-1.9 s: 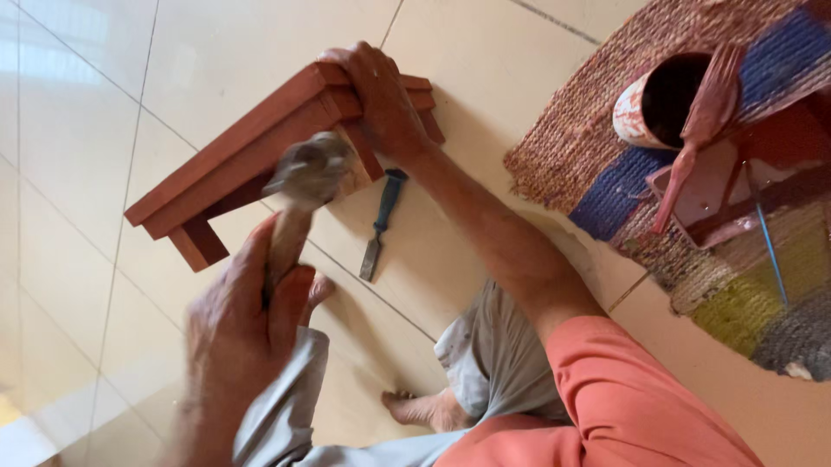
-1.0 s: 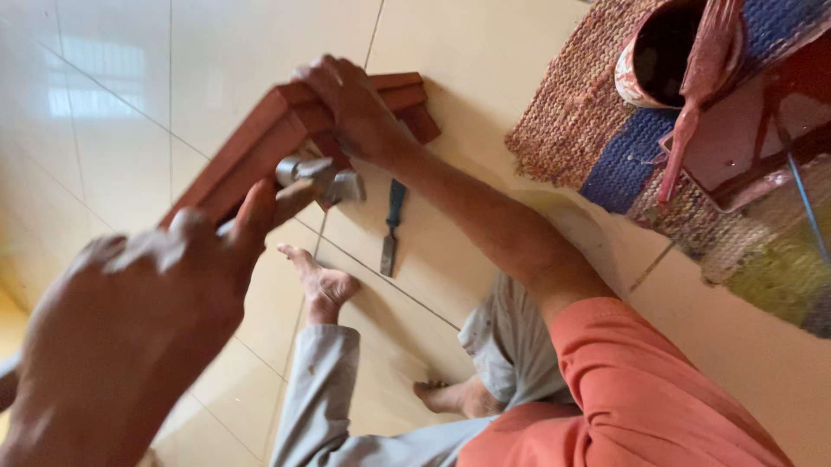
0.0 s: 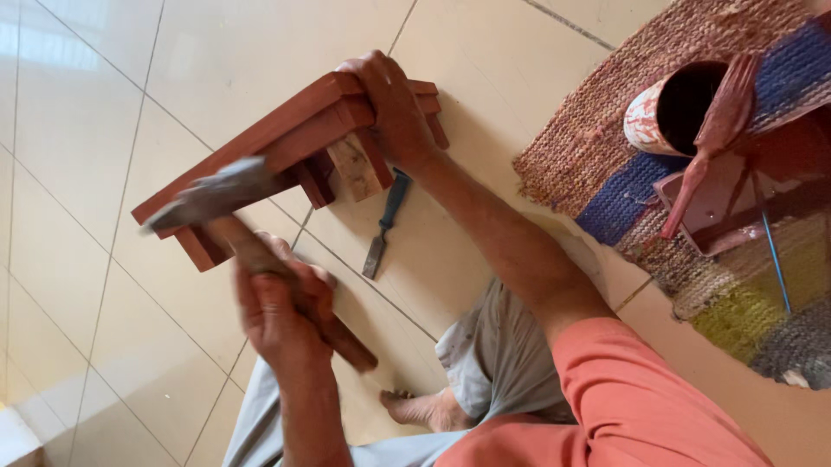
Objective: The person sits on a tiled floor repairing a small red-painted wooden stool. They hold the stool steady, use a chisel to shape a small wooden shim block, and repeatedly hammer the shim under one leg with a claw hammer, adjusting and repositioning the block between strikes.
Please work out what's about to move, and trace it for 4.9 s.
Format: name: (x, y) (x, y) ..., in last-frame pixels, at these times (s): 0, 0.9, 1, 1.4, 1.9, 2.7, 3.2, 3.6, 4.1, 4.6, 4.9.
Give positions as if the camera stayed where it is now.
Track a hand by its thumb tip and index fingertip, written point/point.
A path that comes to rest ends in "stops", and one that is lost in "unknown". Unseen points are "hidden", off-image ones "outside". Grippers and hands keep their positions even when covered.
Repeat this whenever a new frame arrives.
wooden-handled hammer: (266, 266) (336, 241) (365, 268) (311, 221) (287, 271) (327, 254) (244, 265) (311, 193) (280, 268) (257, 275) (379, 270)
small red wooden stool: (288, 140) (292, 136) (291, 140) (284, 147) (274, 155) (270, 157) (310, 134) (286, 139) (278, 156) (277, 157) (282, 165)
left hand: (277, 266)/(277, 234) (325, 266)/(390, 199) (333, 258)/(405, 194) (296, 261)/(290, 197) (283, 278)/(265, 246) (259, 271)/(259, 244) (282, 289)/(242, 227) (291, 250)/(302, 170) (274, 279)/(254, 244) (269, 282)/(273, 260) (370, 293)/(353, 247)
right hand: (349, 106)/(343, 66) (349, 102)/(345, 67) (348, 104)/(345, 72) (348, 122)/(342, 84) (345, 118)/(343, 81) (344, 122)/(344, 83) (343, 127)/(343, 85) (343, 129)/(343, 87) stops

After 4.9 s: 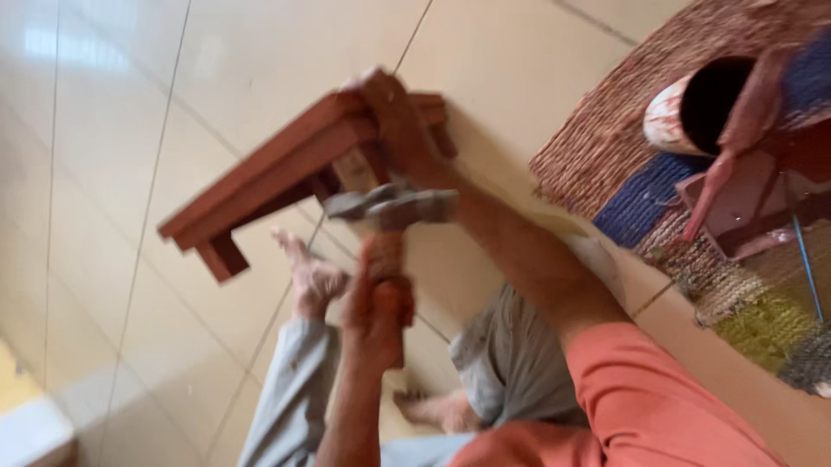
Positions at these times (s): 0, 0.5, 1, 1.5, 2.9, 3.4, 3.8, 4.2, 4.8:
wooden-handled hammer: (384, 263) (249, 276) (282, 240) (334, 216) (319, 295) (358, 278) (331, 308) (442, 343) (459, 349)
small red wooden stool: (292, 162) (297, 158) (298, 147) (297, 149) (287, 178) (287, 181) (287, 183) (283, 179) (277, 186)
left hand: (375, 286)/(360, 241) (272, 276)/(258, 248) (278, 270)/(252, 231) (310, 266)/(369, 194) (308, 297)/(303, 272) (345, 292)/(354, 280) (343, 326)/(306, 300) (449, 333)/(431, 310) (471, 338)/(449, 313)
right hand: (353, 125)/(347, 89) (349, 134)/(346, 94) (348, 132)/(345, 96) (347, 137)/(344, 102) (352, 141)/(347, 109) (364, 140)/(357, 108) (355, 142)/(347, 109) (349, 144)/(346, 99) (426, 178)/(424, 123)

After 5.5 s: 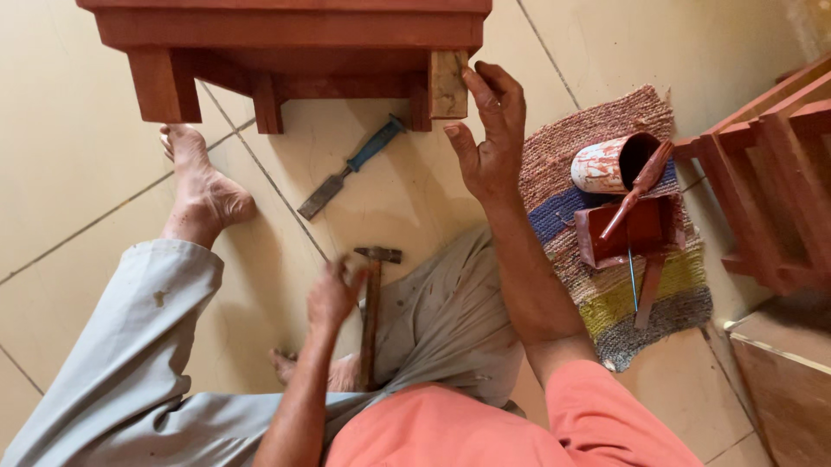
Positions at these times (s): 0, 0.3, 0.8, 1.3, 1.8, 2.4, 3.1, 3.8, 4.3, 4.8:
blue-handled chisel: (351, 169) (351, 169) (351, 175) (362, 166) (255, 170) (323, 0) outside outside (355, 1) (399, 2)
small red wooden stool: (292, 39) (292, 39) (292, 39) (292, 39) (292, 39) (345, 51) (342, 52) (336, 60) (336, 59) (316, 69)
left hand: (363, 272)/(346, 256) (326, 215)/(307, 189) (320, 210)/(311, 202) (371, 177)/(361, 154) (267, 217)/(265, 179) outside outside outside outside outside
right hand: (444, 123)/(466, 71) (436, 118)/(461, 68) (441, 126)/(459, 96) (488, 85)/(500, 37) (453, 155)/(510, 16) (441, 161)/(494, 21) (436, 161)/(490, 23) (436, 174)/(483, 31) (431, 165)/(485, 28) (428, 164)/(486, 31)

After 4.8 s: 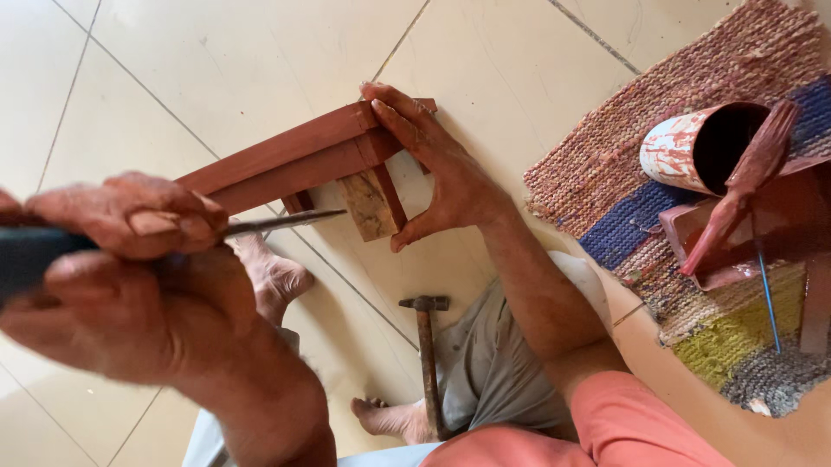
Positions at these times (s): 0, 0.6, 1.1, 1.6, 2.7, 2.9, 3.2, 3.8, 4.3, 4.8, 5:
blue-handled chisel: (156, 244) (178, 192) (176, 187) (155, 208) (197, 228) (195, 222) (190, 211) (201, 213) (195, 206) (195, 177) (201, 171)
small red wooden stool: (279, 171) (286, 157) (284, 153) (274, 166) (275, 170) (278, 169) (281, 165) (282, 172) (283, 169) (291, 165) (291, 165)
left hand: (44, 293)/(45, 253) (78, 186)/(33, 153) (101, 163)/(61, 135) outside outside/(35, 278) outside/(25, 268) outside/(32, 251) outside/(19, 256) outside/(29, 250) outside/(14, 177) (7, 116)/(32, 164)

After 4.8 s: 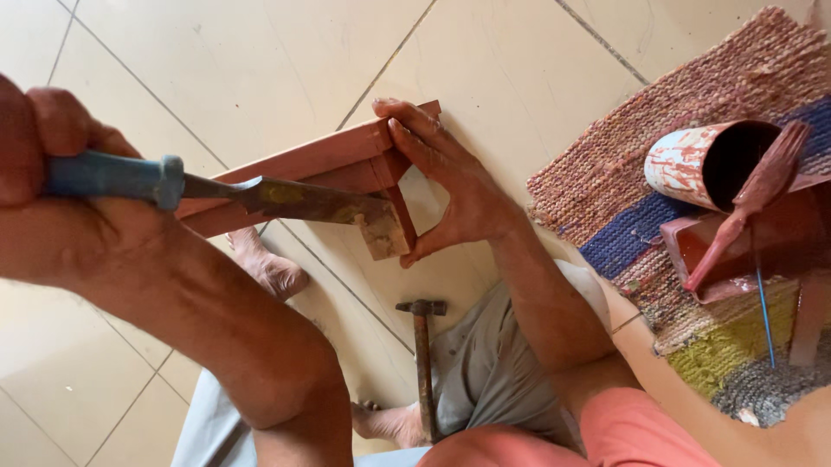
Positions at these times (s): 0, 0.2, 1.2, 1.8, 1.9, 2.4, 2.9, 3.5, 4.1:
blue-handled chisel: (190, 185) (195, 178) (172, 205) (183, 207) (181, 216) (187, 223) (189, 203) (198, 193) (158, 227)
small red wooden stool: (288, 169) (288, 166) (280, 173) (282, 174) (282, 177) (281, 180) (281, 175) (281, 175) (280, 184)
left hand: outside outside/(10, 170) outside/(1, 220) outside/(0, 223) (1, 199)/(5, 233) outside outside outside outside

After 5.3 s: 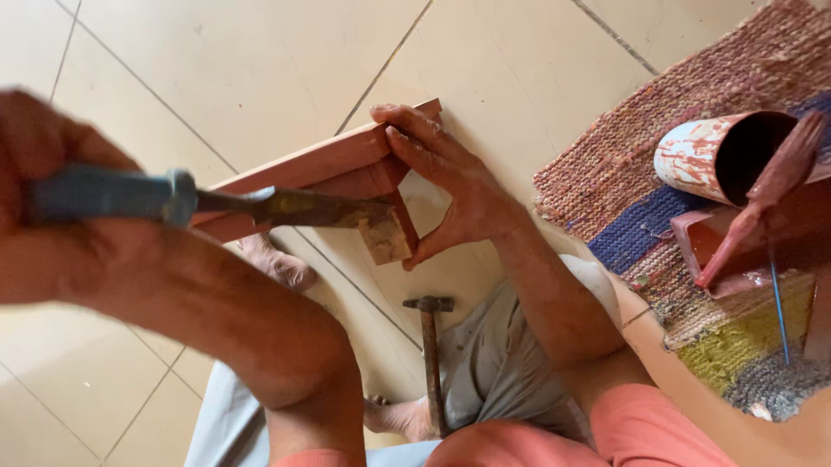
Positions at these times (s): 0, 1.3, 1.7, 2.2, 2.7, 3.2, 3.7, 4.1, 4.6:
blue-handled chisel: (201, 200) (213, 177) (222, 127) (231, 126) (230, 153) (210, 171) (216, 211) (222, 214) (244, 245)
small red wooden stool: (286, 175) (294, 167) (268, 199) (266, 201) (269, 205) (256, 214) (281, 187) (272, 182) (278, 189)
left hand: outside/(16, 184) outside/(10, 117) outside/(24, 57) outside/(17, 35) outside outside outside/(16, 204) outside outside

